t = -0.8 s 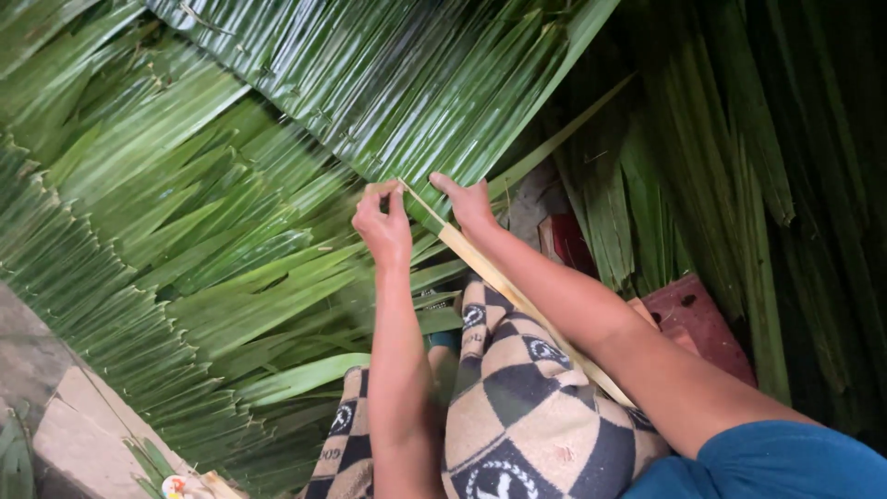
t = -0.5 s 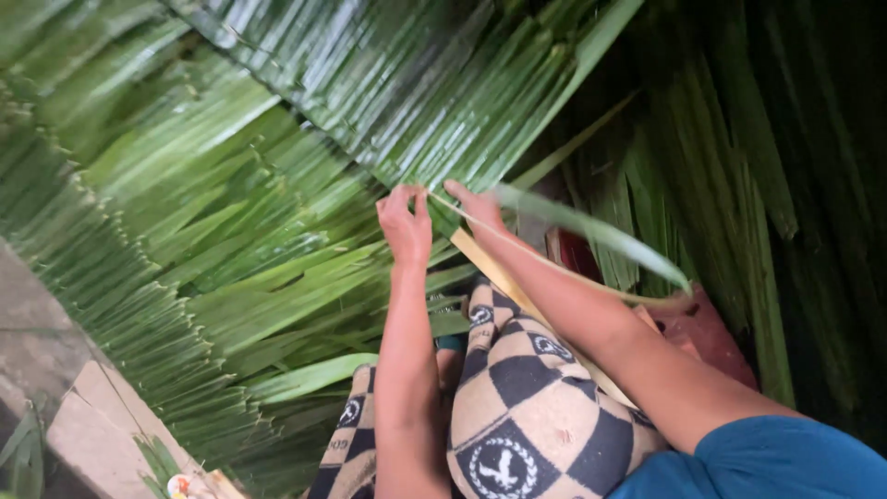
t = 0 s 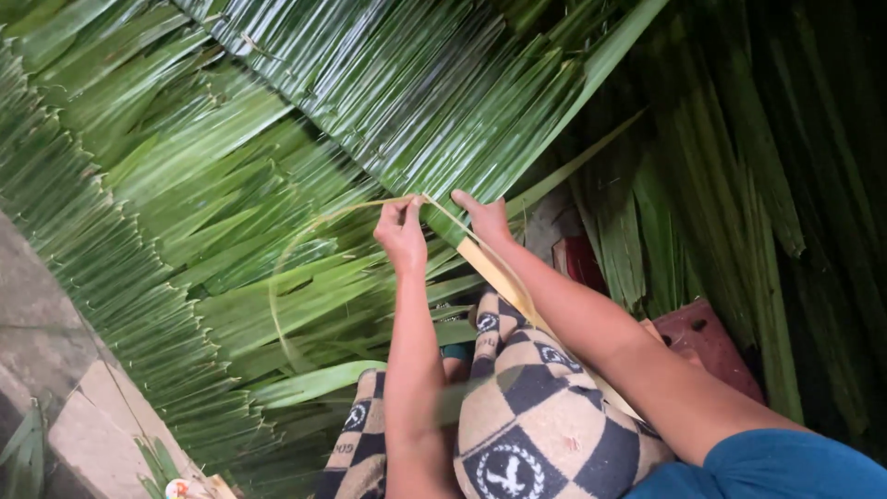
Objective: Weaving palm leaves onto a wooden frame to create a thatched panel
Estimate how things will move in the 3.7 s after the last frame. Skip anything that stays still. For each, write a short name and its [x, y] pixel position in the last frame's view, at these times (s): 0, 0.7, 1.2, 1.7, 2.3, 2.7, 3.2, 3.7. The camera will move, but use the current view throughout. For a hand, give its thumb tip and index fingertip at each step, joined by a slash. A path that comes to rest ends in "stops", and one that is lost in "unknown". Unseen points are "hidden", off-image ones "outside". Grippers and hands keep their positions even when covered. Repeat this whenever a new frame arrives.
left hand: [420, 201]/[417, 200] [435, 204]/[435, 204] [429, 202]/[425, 206] [431, 223]/[428, 212] [442, 215]/[445, 212] [435, 216]/[438, 213] [442, 217]/[444, 214] [436, 220]/[436, 216]
right hand: [468, 205]/[486, 195] [470, 205]/[485, 197] [455, 195]/[476, 184] [450, 196]/[469, 184] [451, 197]/[470, 187] [449, 196]/[470, 187] [462, 203]/[484, 196] [459, 202]/[482, 190]

